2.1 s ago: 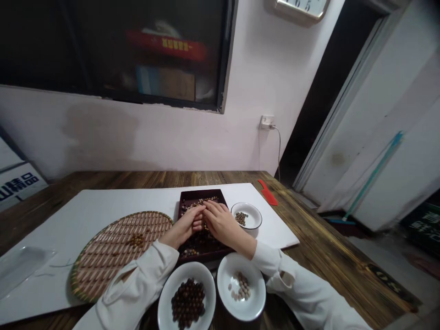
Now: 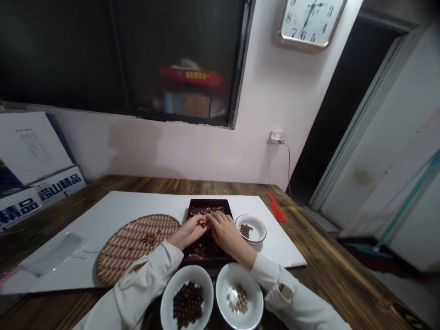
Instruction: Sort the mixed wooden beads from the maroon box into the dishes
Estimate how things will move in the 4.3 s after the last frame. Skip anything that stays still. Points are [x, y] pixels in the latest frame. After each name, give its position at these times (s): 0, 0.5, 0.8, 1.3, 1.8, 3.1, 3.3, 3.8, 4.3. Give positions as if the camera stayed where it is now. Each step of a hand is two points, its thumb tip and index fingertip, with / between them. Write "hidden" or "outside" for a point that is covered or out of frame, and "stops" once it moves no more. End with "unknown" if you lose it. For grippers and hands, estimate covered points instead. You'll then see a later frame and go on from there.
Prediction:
right hand: [213, 229]/[208, 216] [209, 230]/[205, 221] [209, 230]/[205, 221] [209, 231]/[206, 221] [209, 232]/[208, 220] [209, 233]/[208, 221] [209, 233]/[207, 220] [211, 226]/[214, 216] [222, 222]/[231, 221]

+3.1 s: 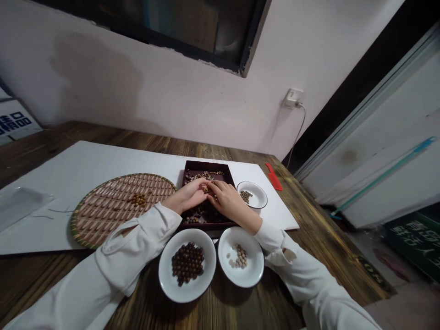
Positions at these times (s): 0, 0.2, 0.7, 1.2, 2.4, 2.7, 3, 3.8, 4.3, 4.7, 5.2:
right hand: [208, 197]/[207, 184] [208, 197]/[206, 184] [211, 191]/[214, 180] [223, 187]/[232, 187] [229, 189]/[236, 190] [230, 189]/[238, 188] [231, 189]/[238, 185] [229, 190]/[239, 185] [228, 191]/[238, 187] stops

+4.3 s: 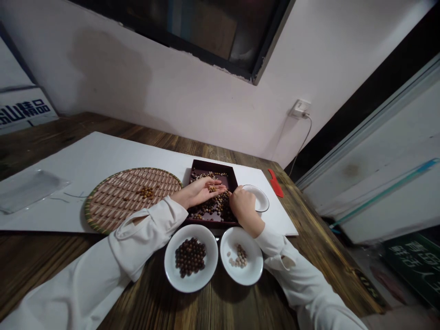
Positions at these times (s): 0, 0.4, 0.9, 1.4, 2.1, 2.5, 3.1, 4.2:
left hand: [215, 182]/[221, 179] [217, 189]/[222, 180] [216, 184]/[221, 177] [211, 178]/[215, 175] [192, 160]/[198, 173] [189, 162]/[191, 173] [185, 163]/[188, 173] [194, 169]/[184, 174]

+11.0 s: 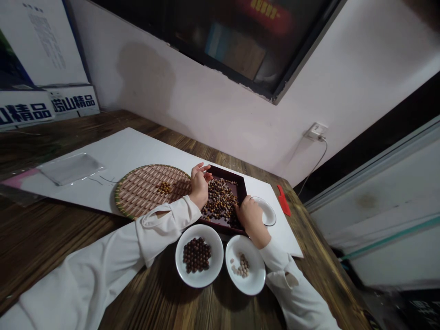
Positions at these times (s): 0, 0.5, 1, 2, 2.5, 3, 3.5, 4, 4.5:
left hand: [204, 173]/[202, 165] [206, 173]/[202, 163] [207, 175]/[203, 164] [205, 175]/[206, 166] [205, 174]/[206, 170] [207, 177]/[210, 173] [207, 177]/[210, 173] [212, 179]/[213, 174] [218, 178]/[219, 173]

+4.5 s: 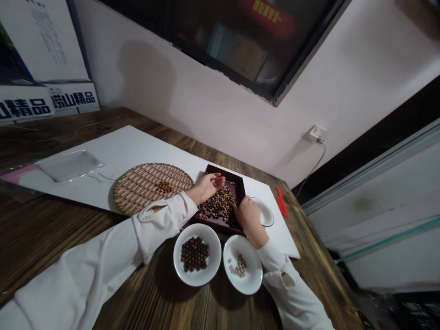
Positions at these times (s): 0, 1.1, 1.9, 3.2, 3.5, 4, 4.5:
left hand: [217, 178]/[218, 173] [219, 187]/[221, 174] [232, 216]/[241, 215] [227, 230]/[246, 238] [228, 229]/[247, 237] [233, 224]/[248, 231] [239, 197]/[228, 206]

